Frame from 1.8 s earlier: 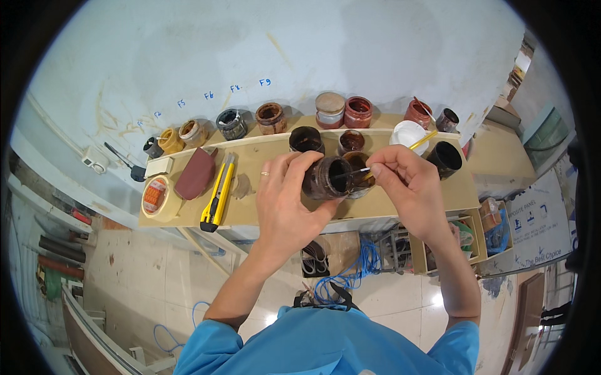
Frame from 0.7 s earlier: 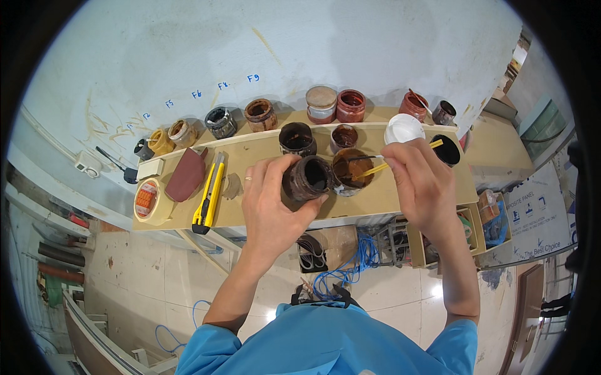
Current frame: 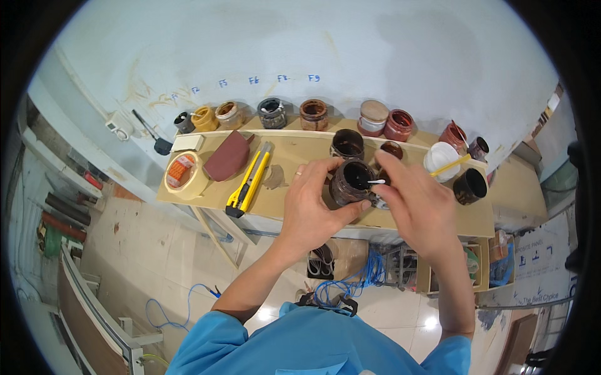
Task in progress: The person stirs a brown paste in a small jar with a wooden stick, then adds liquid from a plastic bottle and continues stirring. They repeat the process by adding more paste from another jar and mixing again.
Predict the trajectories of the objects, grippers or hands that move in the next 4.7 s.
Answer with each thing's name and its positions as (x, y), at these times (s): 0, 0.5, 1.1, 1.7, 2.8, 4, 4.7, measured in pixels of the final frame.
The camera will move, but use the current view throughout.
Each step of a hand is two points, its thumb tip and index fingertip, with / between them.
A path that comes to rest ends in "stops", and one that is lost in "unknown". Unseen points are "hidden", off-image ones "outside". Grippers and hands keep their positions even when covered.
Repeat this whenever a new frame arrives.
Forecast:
dark pigment jar: (349, 183) (298, 152) stops
small jar of brown paste: (392, 184) (391, 182) (385, 244) (359, 335) outside hidden outside
long yellow stirring stick: (434, 174) (428, 172) (428, 225) (398, 345) outside outside outside
small white scoop stick: (376, 182) (308, 147) (310, 150) hidden hidden hidden hidden
left hand: (358, 204)/(340, 164) (313, 165)/(282, 144) (373, 283)/(371, 233) (348, 347)/(369, 324) outside unknown
right hand: (390, 190)/(389, 167) (384, 204)/(412, 171) (373, 273)/(401, 234) (381, 350)/(395, 335) outside outside outside

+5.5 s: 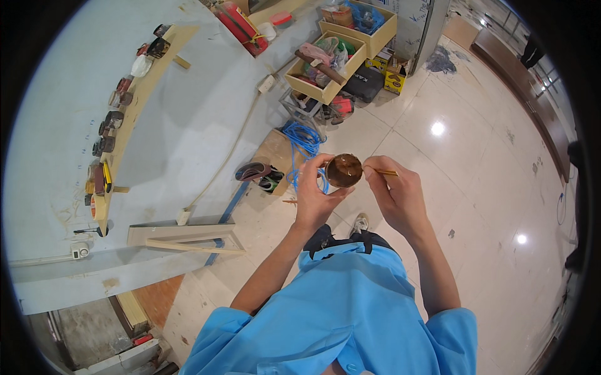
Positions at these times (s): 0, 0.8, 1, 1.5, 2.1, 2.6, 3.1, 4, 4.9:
small jar of brown paste: (343, 171) (346, 175) (346, 175) (345, 177) (345, 176) (342, 176) (320, 163) (183, 170) (165, 201)
long yellow stirring stick: (374, 171) (377, 175) (376, 172) (379, 180) (381, 176) (379, 176) (341, 148) (165, 159) (146, 193)
left hand: (351, 190)/(332, 160) (354, 194)/(337, 163) (354, 194)/(336, 163) (352, 195)/(335, 164) (350, 193)/(336, 160) (348, 193)/(333, 161) (331, 178)/(304, 150) (197, 174)/(172, 171) (176, 202)/(155, 204)
right hand: (367, 173)/(366, 173) (374, 176)/(372, 173) (372, 176)/(370, 175) (376, 177)/(369, 178) (374, 177)/(368, 178) (375, 180)/(369, 178) (335, 152)/(334, 153) (163, 164)/(164, 164) (145, 196)/(144, 198)

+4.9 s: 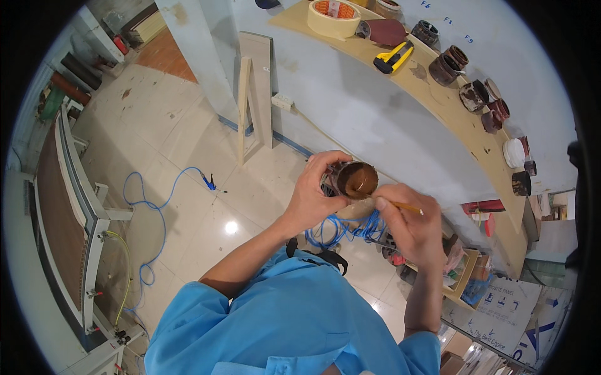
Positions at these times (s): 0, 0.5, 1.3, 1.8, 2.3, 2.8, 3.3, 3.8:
small jar of brown paste: (352, 180) (343, 181) (346, 184) (335, 174) (331, 175) (340, 183) (346, 194) (354, 203)
long yellow stirring stick: (390, 202) (384, 191) (394, 195) (386, 190) (377, 186) (382, 196) (389, 211) (393, 222)
left hand: (350, 200)/(347, 159) (342, 204)/(339, 160) (331, 202)/(336, 161) (310, 167)/(342, 151) (309, 167)/(335, 156) (314, 169)/(342, 167) (323, 179)/(349, 173) (332, 193)/(353, 178)
right hand: (384, 196)/(379, 189) (375, 189)/(371, 187) (385, 191)/(380, 186) (376, 184)/(370, 180) (364, 182)/(361, 179) (372, 196)/(368, 194) (380, 207)/(375, 204) (390, 217)/(382, 214)

